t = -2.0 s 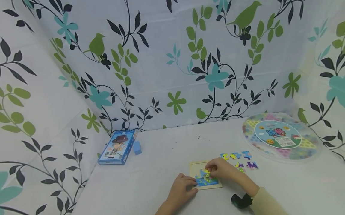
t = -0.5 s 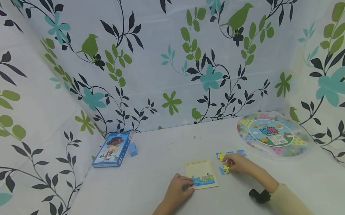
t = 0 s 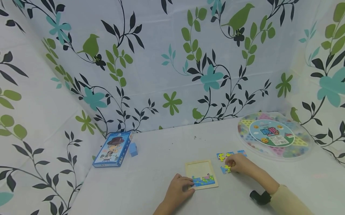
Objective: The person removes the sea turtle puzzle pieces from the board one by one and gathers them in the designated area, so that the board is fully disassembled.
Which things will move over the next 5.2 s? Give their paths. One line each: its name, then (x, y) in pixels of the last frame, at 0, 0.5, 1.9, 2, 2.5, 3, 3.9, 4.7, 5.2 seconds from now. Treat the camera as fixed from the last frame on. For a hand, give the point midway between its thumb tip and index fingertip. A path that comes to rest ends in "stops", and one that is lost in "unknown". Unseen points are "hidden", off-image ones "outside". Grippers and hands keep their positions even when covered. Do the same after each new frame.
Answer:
right hand: (225, 166) (224, 166) (211, 166) (209, 168) (204, 177) (205, 180) (205, 181) (207, 181) (205, 178)

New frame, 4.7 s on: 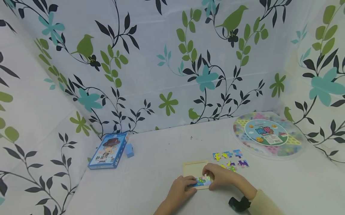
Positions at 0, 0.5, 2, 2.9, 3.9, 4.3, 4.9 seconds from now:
pink, green and blue corner puzzle piece: (207, 179) (207, 177) (208, 177) (225, 173) (247, 173) (249, 175) (250, 176)
right hand: (203, 181) (201, 178) (203, 179) (220, 172) (242, 173) (244, 175) (246, 177)

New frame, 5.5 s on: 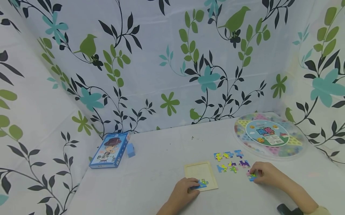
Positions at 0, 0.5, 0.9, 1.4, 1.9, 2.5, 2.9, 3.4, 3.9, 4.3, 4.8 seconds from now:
right hand: (247, 177) (240, 173) (224, 173) (204, 178) (199, 184) (200, 185) (200, 184) stops

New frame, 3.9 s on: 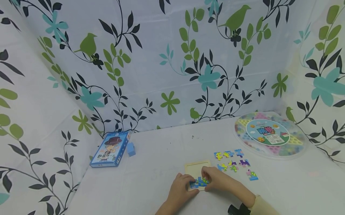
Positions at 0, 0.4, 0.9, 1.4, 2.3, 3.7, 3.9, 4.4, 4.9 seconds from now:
blue and green edge puzzle piece: (203, 181) (203, 181) (204, 182) (204, 182) (221, 179) (239, 179) stops
right hand: (201, 183) (201, 183) (202, 182) (202, 183) (218, 178) (236, 179) (235, 180) (233, 177) (219, 172)

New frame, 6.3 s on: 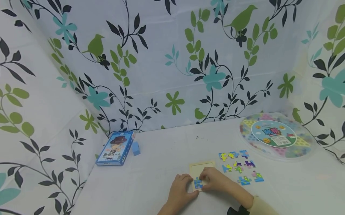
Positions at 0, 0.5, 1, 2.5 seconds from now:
blue corner puzzle piece: (198, 183) (198, 184) (198, 183) (219, 182)
right hand: (197, 184) (196, 184) (197, 184) (216, 182)

